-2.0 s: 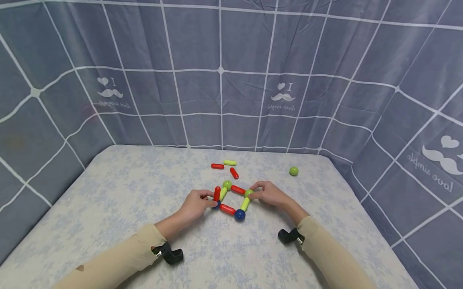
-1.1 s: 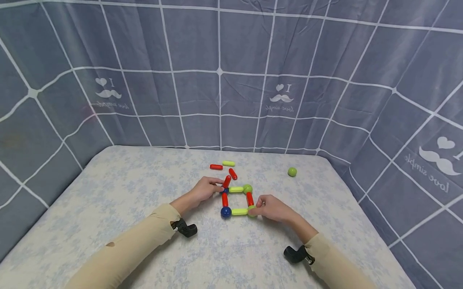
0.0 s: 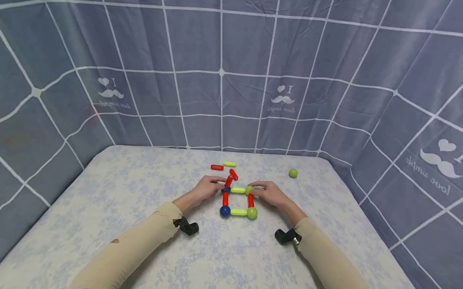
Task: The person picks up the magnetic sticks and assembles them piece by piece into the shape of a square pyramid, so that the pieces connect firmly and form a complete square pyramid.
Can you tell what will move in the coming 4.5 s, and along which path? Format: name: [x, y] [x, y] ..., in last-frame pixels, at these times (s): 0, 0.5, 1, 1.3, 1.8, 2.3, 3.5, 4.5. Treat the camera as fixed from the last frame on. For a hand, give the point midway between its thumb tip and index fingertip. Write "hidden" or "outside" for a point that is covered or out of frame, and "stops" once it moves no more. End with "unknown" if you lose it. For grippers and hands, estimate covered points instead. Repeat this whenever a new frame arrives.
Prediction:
red magnetic stick: [234, 174] [234, 174] [234, 174] [234, 174] [232, 178] [233, 178] [230, 179] [219, 176]
left hand: [223, 184] [222, 174] [230, 173] [229, 174] [224, 178] [224, 180] [224, 179] [216, 176]

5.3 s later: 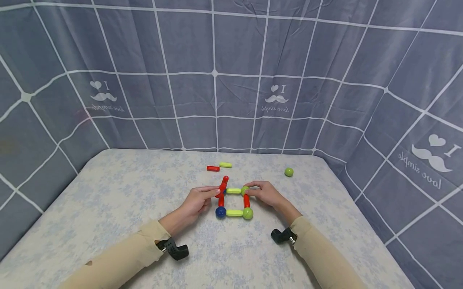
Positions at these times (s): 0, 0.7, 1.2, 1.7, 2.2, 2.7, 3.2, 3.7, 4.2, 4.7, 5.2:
red magnetic stick: [221, 191] [227, 199] [228, 200] [228, 200] [223, 200] [221, 200] [216, 196] [219, 186] [223, 181] stops
left hand: [218, 190] [223, 198] [225, 200] [226, 202] [222, 202] [220, 207] [213, 202] [214, 192] [218, 185] stops
right hand: [241, 190] [241, 190] [241, 190] [241, 190] [242, 190] [241, 191] [243, 194] [248, 203] [245, 210] [246, 193] [241, 187]

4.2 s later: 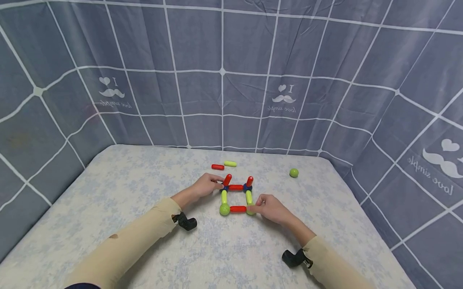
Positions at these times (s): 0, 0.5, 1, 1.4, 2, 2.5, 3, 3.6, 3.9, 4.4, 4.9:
left hand: [222, 184] [223, 183] [223, 184] [221, 181] [217, 168] stops
right hand: [250, 210] [251, 192] [245, 187] stops

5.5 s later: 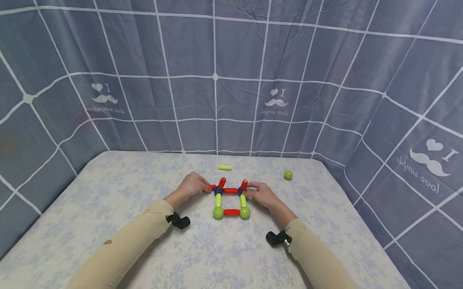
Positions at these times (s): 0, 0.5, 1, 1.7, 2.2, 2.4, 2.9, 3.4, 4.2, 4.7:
red magnetic stick: [222, 183] [222, 183] [222, 183] [222, 183] [222, 183] [222, 183] [222, 183] [223, 181] [233, 179] [240, 182]
red magnetic stick: [211, 188] [209, 189] [207, 187] [216, 197] [221, 201] [221, 202] [220, 202] [216, 198] [214, 185] [218, 182]
left hand: [208, 191] [207, 192] [207, 186] [215, 196] [219, 200] [219, 201] [218, 207] [214, 206] [209, 190] [213, 186]
right hand: [240, 190] [240, 190] [240, 190] [240, 190] [240, 190] [240, 190] [240, 190] [240, 192] [243, 203] [241, 210]

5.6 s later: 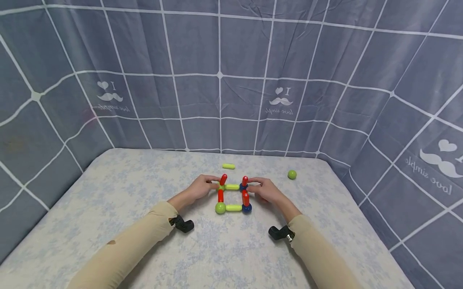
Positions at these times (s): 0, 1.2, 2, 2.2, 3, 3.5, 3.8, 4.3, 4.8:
lime green magnetic stick: [229, 166] [229, 166] [229, 166] [229, 166] [226, 168] [219, 170] [215, 172] stops
left hand: [218, 184] [221, 171] [225, 164] [225, 165] [221, 167] [213, 170] [209, 172] stops

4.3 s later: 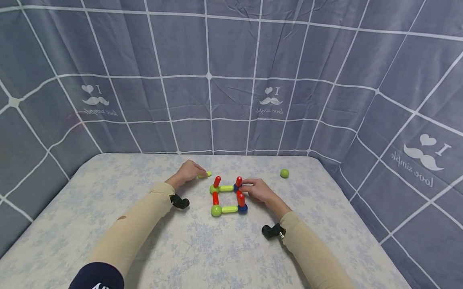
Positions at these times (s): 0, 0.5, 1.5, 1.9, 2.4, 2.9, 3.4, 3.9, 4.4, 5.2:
lime green magnetic stick: [205, 174] [205, 175] [204, 173] [205, 178] [205, 184] [212, 191] [220, 198] stops
left hand: [204, 174] [203, 175] [202, 172] [204, 176] [204, 182] [210, 190] [219, 197] [217, 197] [216, 198] [218, 201]
right hand: [236, 187] [236, 187] [236, 187] [236, 188] [236, 188] [236, 188] [236, 188] [236, 187] [237, 186] [238, 205]

